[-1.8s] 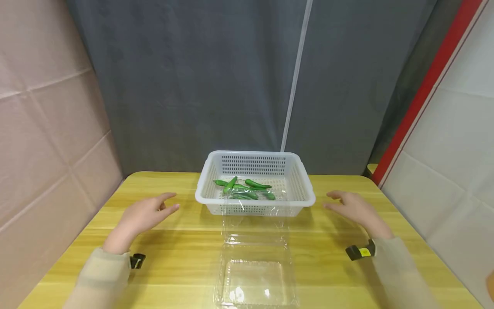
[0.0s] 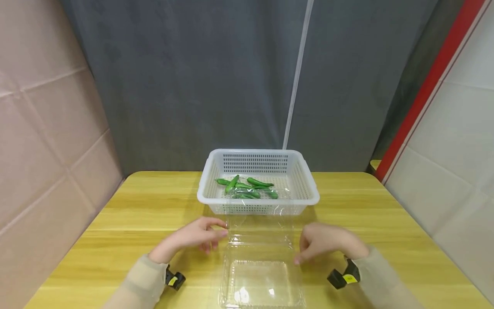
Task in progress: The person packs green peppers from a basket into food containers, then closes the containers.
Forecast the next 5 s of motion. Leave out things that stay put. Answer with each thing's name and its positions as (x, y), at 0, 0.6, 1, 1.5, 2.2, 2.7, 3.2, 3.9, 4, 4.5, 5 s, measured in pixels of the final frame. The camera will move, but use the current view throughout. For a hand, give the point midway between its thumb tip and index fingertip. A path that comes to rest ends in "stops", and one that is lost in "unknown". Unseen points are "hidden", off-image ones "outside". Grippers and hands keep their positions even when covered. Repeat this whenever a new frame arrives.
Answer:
clear plastic clamshell container: (259, 253) (259, 254) (257, 254) (250, 250) (241, 244) (234, 240) stops
left hand: (227, 233) (235, 242) (234, 247) (227, 245) (218, 241) (214, 237) stops
right hand: (307, 262) (302, 272) (298, 270) (288, 265) (274, 255) (266, 249) (263, 248) (270, 222) (272, 215) (270, 181) (259, 172)

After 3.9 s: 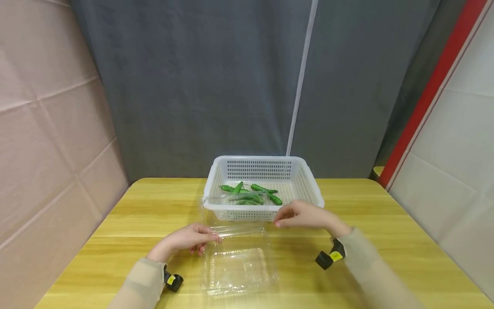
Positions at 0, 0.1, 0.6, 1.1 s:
right hand: (275, 228) (277, 220) (275, 187) (263, 177)

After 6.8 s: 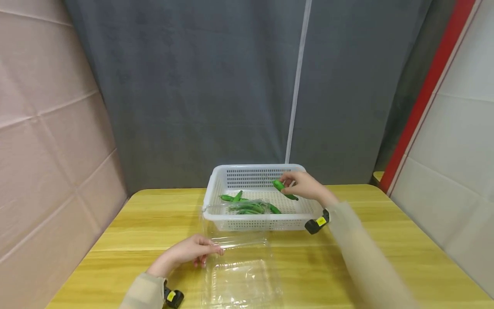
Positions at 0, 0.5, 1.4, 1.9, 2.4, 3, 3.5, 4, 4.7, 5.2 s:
green pepper with long stem: (285, 190) (287, 193) (288, 193) (283, 193) (278, 198) (262, 221) (250, 238) (242, 262) (240, 282) (243, 291)
right hand: (281, 190) (284, 194) (286, 194) (283, 196) (277, 203) (261, 225) (247, 243) (238, 267) (236, 287) (237, 296)

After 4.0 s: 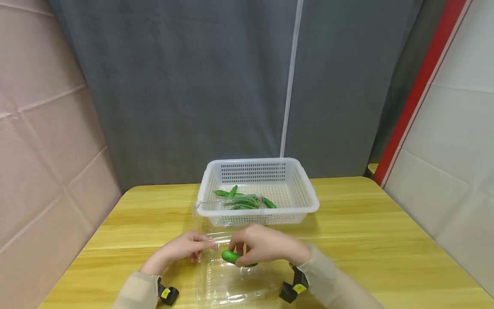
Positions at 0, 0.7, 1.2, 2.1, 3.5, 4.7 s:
green pepper with long stem: (237, 259) (235, 279) (239, 287) (242, 291) stops
right hand: (233, 264) (231, 284) (233, 292) (233, 296) (236, 279) (265, 193)

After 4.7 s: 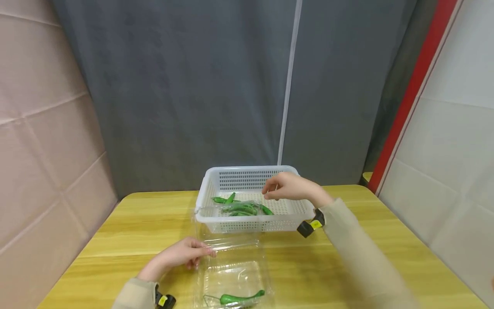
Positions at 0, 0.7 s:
right hand: (263, 199) (259, 186)

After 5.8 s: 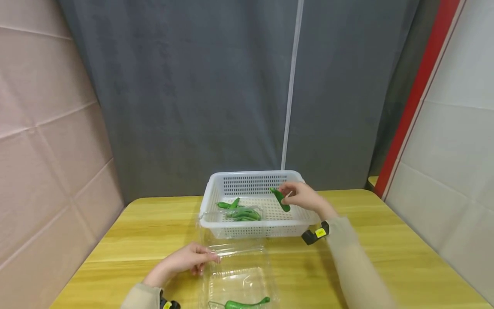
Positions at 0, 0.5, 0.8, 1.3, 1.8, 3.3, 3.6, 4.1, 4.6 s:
curved dark green pepper: (281, 199) (284, 199) (283, 199) (279, 202) (266, 213) (234, 273) (236, 279) (239, 286) (242, 290)
right hand: (281, 199) (283, 199) (283, 198) (277, 202) (265, 216) (233, 277) (236, 284) (240, 291) (243, 296)

